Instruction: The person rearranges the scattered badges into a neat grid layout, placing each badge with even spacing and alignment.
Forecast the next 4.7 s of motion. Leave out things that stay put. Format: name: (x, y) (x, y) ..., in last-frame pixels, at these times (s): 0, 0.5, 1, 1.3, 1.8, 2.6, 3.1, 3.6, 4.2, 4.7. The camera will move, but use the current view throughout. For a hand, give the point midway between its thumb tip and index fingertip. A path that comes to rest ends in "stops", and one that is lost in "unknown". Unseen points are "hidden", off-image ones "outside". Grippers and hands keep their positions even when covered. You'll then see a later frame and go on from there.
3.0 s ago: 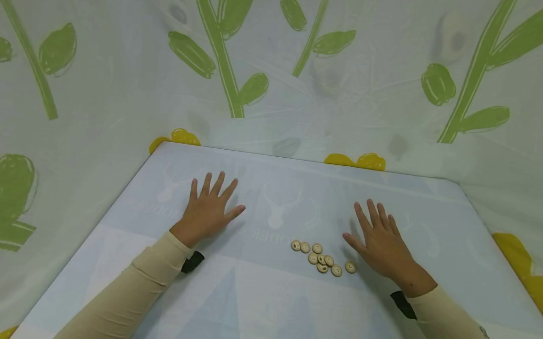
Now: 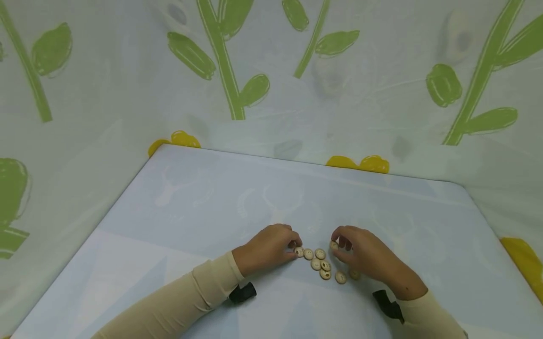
right hand: (331, 250) (329, 250) (328, 248) (327, 247) (326, 246) (329, 249) (326, 259) (323, 266) stops

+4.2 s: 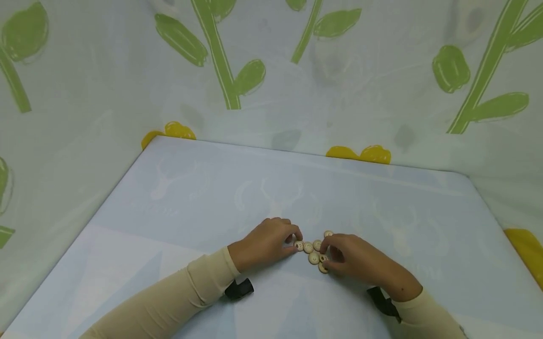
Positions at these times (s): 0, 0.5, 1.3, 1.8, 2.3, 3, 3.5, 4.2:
round wooden badge with dark mark: (323, 258) (324, 257) (325, 260) (325, 259) (325, 256) (329, 245) (331, 242) (337, 237)
right hand: (320, 263) (320, 261) (323, 262) (323, 263) (323, 260) (327, 250) (328, 246) (335, 242)

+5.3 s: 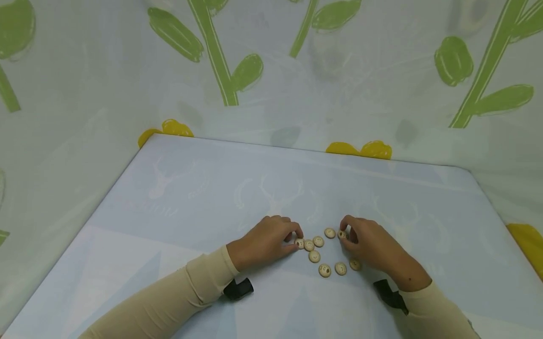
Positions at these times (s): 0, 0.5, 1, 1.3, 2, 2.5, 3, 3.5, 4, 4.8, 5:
right hand: (339, 240) (339, 240) (339, 240) (340, 240) (340, 240) (339, 239) (338, 238) (333, 240) (326, 245) (319, 247) (319, 249)

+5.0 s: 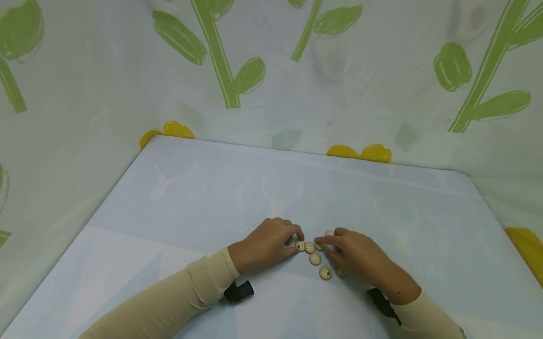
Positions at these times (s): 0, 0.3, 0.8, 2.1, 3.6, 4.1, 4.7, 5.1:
round wooden badge: (319, 245) (320, 248) (322, 251) (333, 247) (349, 240) (354, 239) stops
right hand: (320, 251) (320, 253) (321, 258) (332, 249) (349, 242) (354, 244) stops

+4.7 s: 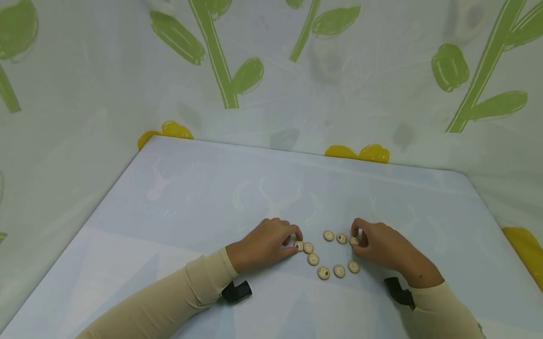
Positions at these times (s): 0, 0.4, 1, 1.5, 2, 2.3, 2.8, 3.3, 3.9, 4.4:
right hand: (353, 245) (353, 245) (354, 245) (353, 242) (344, 243) (338, 249) (327, 262) (322, 273) (323, 277) (322, 278)

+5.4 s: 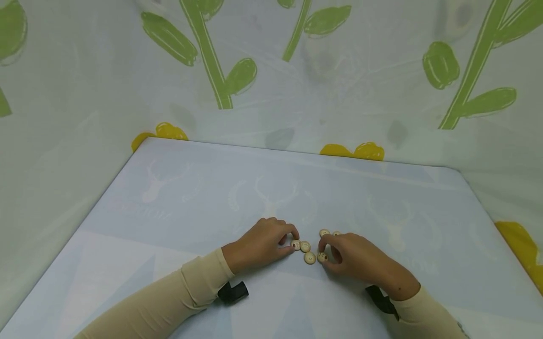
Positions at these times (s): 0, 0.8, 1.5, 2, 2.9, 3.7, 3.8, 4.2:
round wooden badge with dark mark: (322, 257) (324, 248) stops
right hand: (321, 260) (323, 252) (322, 251) (322, 251) (330, 253) (333, 267) stops

